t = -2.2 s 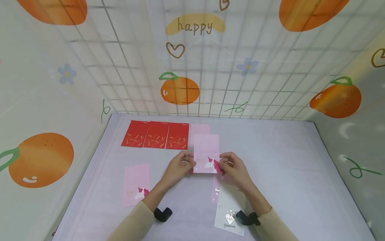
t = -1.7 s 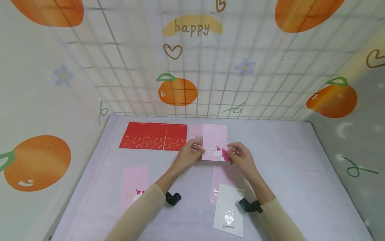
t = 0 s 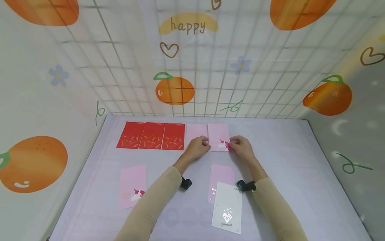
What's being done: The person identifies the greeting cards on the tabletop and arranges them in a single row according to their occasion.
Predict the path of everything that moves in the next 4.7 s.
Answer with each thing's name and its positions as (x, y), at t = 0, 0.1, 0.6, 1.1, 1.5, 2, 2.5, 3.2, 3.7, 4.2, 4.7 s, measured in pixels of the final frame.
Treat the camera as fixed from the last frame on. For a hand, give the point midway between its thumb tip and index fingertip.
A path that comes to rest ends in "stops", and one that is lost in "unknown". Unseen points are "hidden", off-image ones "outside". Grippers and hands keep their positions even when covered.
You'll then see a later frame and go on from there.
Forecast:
left hand: (208, 143) (208, 143) (207, 143) (207, 143) (206, 141) (196, 145) (185, 154) (163, 158) (139, 161) (121, 163) (121, 168)
right hand: (229, 141) (229, 141) (228, 142) (228, 141) (226, 141) (217, 142) (208, 149) (188, 153) (173, 155) (159, 158) (150, 163)

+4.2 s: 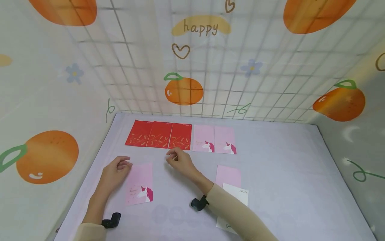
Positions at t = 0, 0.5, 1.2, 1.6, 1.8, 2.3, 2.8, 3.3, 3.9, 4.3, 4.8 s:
pink unicorn greeting card: (140, 183) (140, 183) (140, 183) (140, 183) (140, 183) (141, 183) (141, 184) (142, 184) (151, 181) (164, 181) (180, 181)
left hand: (129, 161) (129, 165) (131, 169) (131, 169) (130, 170) (130, 170) (131, 169) (132, 167) (143, 164) (155, 164) (170, 164)
right hand: (166, 157) (158, 162) (150, 166) (150, 167) (150, 167) (150, 166) (151, 165) (151, 164) (162, 162) (174, 162) (189, 162)

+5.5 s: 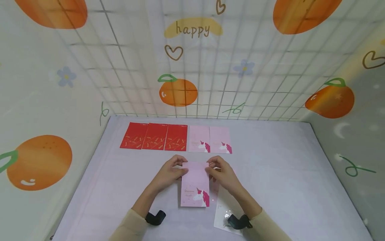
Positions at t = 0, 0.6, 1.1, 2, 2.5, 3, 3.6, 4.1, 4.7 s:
pink unicorn greeting card: (195, 184) (201, 181) (204, 166) (204, 166) (201, 163) (200, 162) (209, 156) (226, 146) (239, 138)
left hand: (186, 165) (191, 165) (191, 168) (190, 173) (188, 171) (187, 170) (196, 162) (214, 152) (227, 144)
right hand: (205, 166) (211, 164) (215, 149) (215, 149) (212, 160) (210, 168) (218, 161) (235, 151) (248, 141)

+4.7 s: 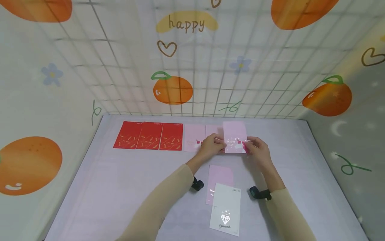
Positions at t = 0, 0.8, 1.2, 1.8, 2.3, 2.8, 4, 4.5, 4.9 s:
left hand: (223, 143) (227, 143) (227, 143) (227, 143) (228, 142) (218, 148) (207, 162) (208, 164) (210, 167)
right hand: (245, 140) (248, 140) (248, 141) (247, 141) (247, 140) (244, 146) (233, 162) (232, 167) (230, 170)

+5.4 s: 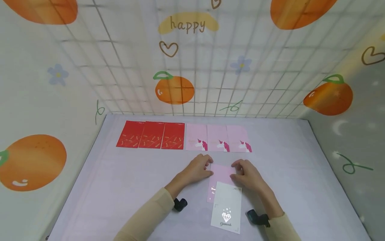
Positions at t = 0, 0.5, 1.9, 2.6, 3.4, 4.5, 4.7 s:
pink unicorn greeting card: (221, 178) (221, 178) (219, 167) (218, 162) (213, 152) (223, 150) (228, 150)
left hand: (211, 168) (211, 169) (209, 156) (205, 163) (201, 156) (210, 153) (216, 153)
right hand: (229, 171) (229, 170) (232, 154) (232, 150) (224, 156) (232, 156) (238, 156)

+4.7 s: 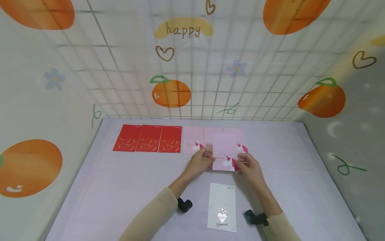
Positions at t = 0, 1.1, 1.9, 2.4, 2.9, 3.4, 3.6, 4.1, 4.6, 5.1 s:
pink unicorn greeting card: (225, 152) (248, 141) (255, 139) stops
left hand: (213, 156) (238, 147) (247, 145) (251, 150) (252, 152) (253, 153) (252, 154) (247, 155) (225, 161) (208, 169)
right hand: (235, 158) (259, 144) (265, 141) (265, 142) (265, 143) (266, 144) (266, 144) (265, 145) (251, 153) (241, 164)

